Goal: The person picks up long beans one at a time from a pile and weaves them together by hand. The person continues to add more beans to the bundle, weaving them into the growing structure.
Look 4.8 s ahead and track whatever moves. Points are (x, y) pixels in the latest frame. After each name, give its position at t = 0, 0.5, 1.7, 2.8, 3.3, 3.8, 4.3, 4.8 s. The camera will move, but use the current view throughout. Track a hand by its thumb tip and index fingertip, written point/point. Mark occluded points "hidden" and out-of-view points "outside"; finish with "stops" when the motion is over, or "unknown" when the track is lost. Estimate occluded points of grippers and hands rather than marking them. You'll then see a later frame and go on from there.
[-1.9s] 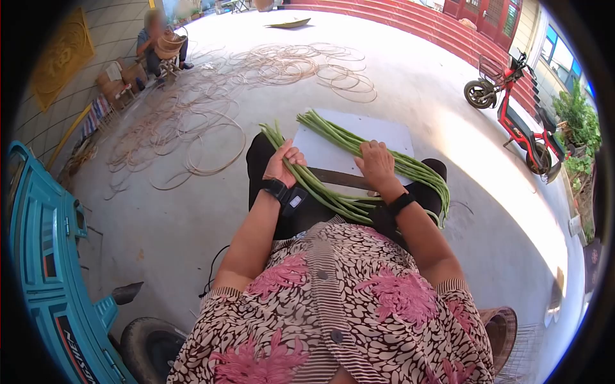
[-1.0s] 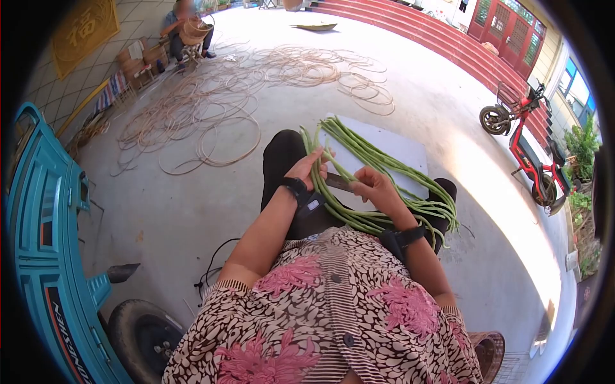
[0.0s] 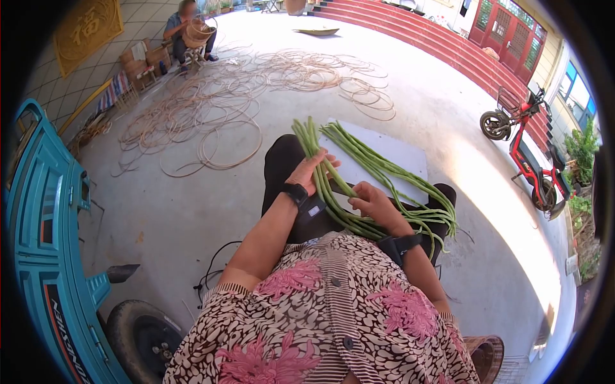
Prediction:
left hand: (321, 149)/(324, 152) (308, 147)/(314, 150) (320, 153)/(318, 154) stops
right hand: (352, 202)/(354, 198) (422, 208)/(426, 208) (388, 179)/(389, 176) (333, 179)/(336, 177) (336, 183)/(338, 179) (366, 172)/(370, 167) (355, 168)/(355, 172) (344, 189)/(346, 191)

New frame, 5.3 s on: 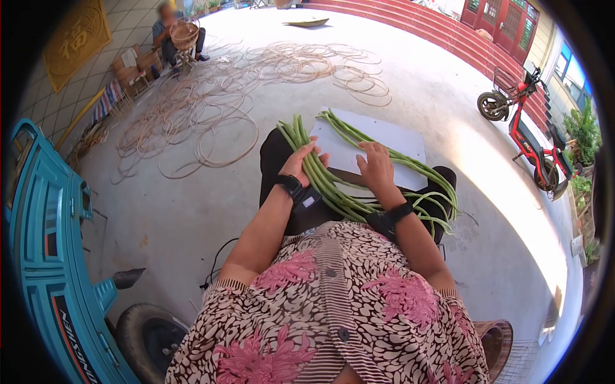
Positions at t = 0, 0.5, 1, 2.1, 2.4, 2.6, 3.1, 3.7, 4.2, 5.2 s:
left hand: (312, 143)/(314, 139) (314, 147)/(315, 143) (312, 143)/(316, 142) (313, 143)/(319, 143) (312, 143)/(317, 144) (313, 143)/(317, 144) (316, 144)/(321, 146) (315, 144)/(329, 144) (316, 147)/(321, 138) (315, 146)/(320, 140)
right hand: (359, 157)/(362, 149) (360, 154)/(365, 149) (344, 156)/(348, 155) (370, 145)/(375, 137) (370, 153)/(376, 146) (369, 155)/(374, 148) (365, 138)/(372, 134) (342, 178)/(344, 171) (344, 181)/(348, 176) (345, 188)/(347, 185)

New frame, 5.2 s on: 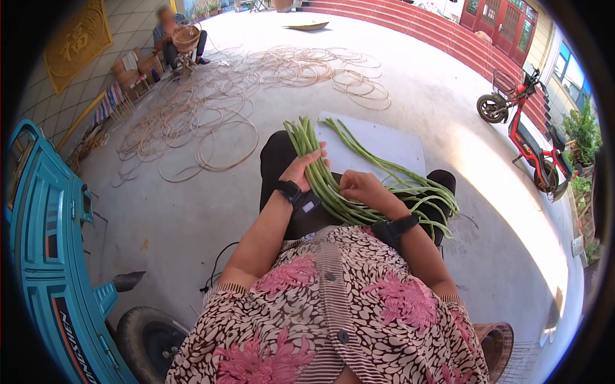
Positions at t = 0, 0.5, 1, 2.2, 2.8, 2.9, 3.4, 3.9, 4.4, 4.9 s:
right hand: (344, 193)/(346, 190) (365, 159)/(368, 152) (360, 154)/(365, 150) (342, 188)/(347, 182) (312, 145)/(318, 144) (313, 143)/(319, 144) (320, 127)/(325, 125) (360, 152)/(366, 151) (352, 155)/(354, 150) (343, 174)/(343, 169)

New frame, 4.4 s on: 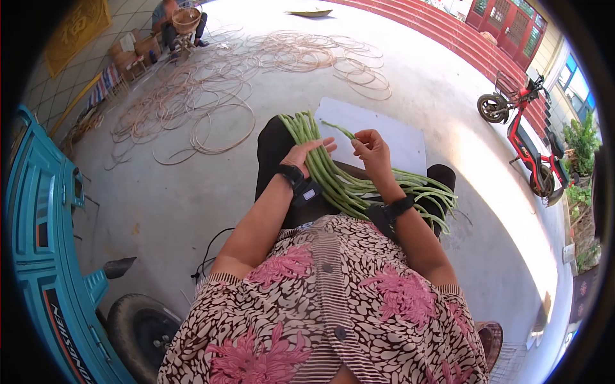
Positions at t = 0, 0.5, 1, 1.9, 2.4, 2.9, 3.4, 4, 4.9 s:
bundle of long green beans: (342, 191) (345, 188) (351, 188) (376, 183) (407, 170) (391, 149) (388, 152) (396, 159) (410, 165)
left hand: (318, 141)/(327, 139) (319, 139)/(327, 132) (321, 139)/(324, 133) (338, 120)/(339, 121) (357, 70)/(358, 75) (339, 87)/(342, 95) (329, 112)/(329, 114) (353, 125)/(354, 127) (321, 142)/(322, 140)
right hand: (353, 143)/(355, 138) (343, 162)/(344, 157) (346, 164)/(346, 159) (362, 163)/(354, 150) (385, 196)/(364, 179) (406, 175)/(405, 153) (406, 177)/(401, 156) (439, 209)/(436, 175) (387, 163)/(386, 161)

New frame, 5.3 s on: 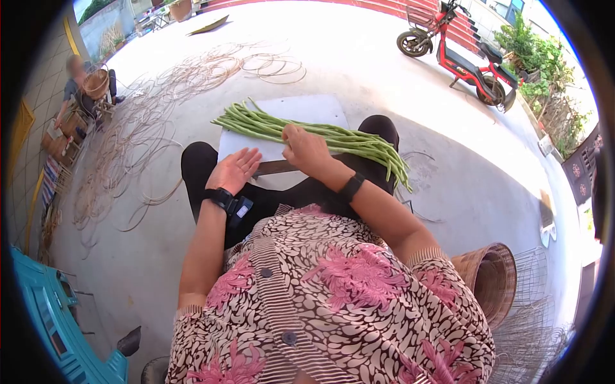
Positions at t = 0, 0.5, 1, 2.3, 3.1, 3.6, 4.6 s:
small bunch of long green beans: hidden (275, 176) (285, 170) (269, 198) (273, 190) stops
left hand: (239, 151)/(248, 149) (220, 146)/(229, 143) (216, 146)/(223, 139) (236, 152)/(249, 149) (231, 147)/(243, 141) (226, 150)/(235, 146) (225, 148)/(235, 139)
right hand: (289, 147)/(288, 140) (305, 181)/(307, 172) (361, 151)/(358, 150) (313, 136)/(316, 131) (322, 211)/(319, 205) (298, 156)/(299, 146) (307, 191)/(301, 188)

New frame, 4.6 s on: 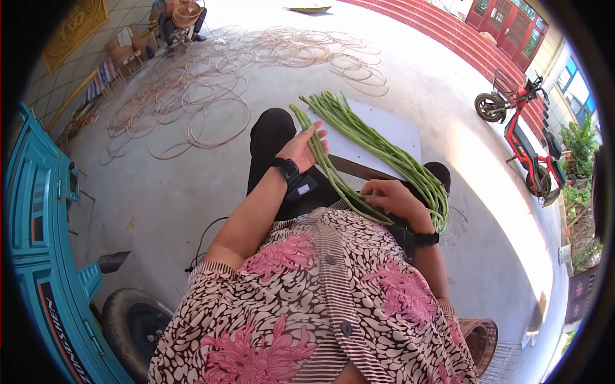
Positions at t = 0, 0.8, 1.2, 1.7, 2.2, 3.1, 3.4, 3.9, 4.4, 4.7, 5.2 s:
right hand: (371, 201)/(366, 196) (443, 186)/(446, 189) (374, 155)/(376, 148) (358, 168)/(358, 164) (361, 183)/(358, 179) (374, 157)/(378, 149) (371, 156)/(378, 151) (360, 159)/(361, 156) (358, 187)/(356, 186) (364, 185)/(362, 185) (368, 183)/(368, 185)

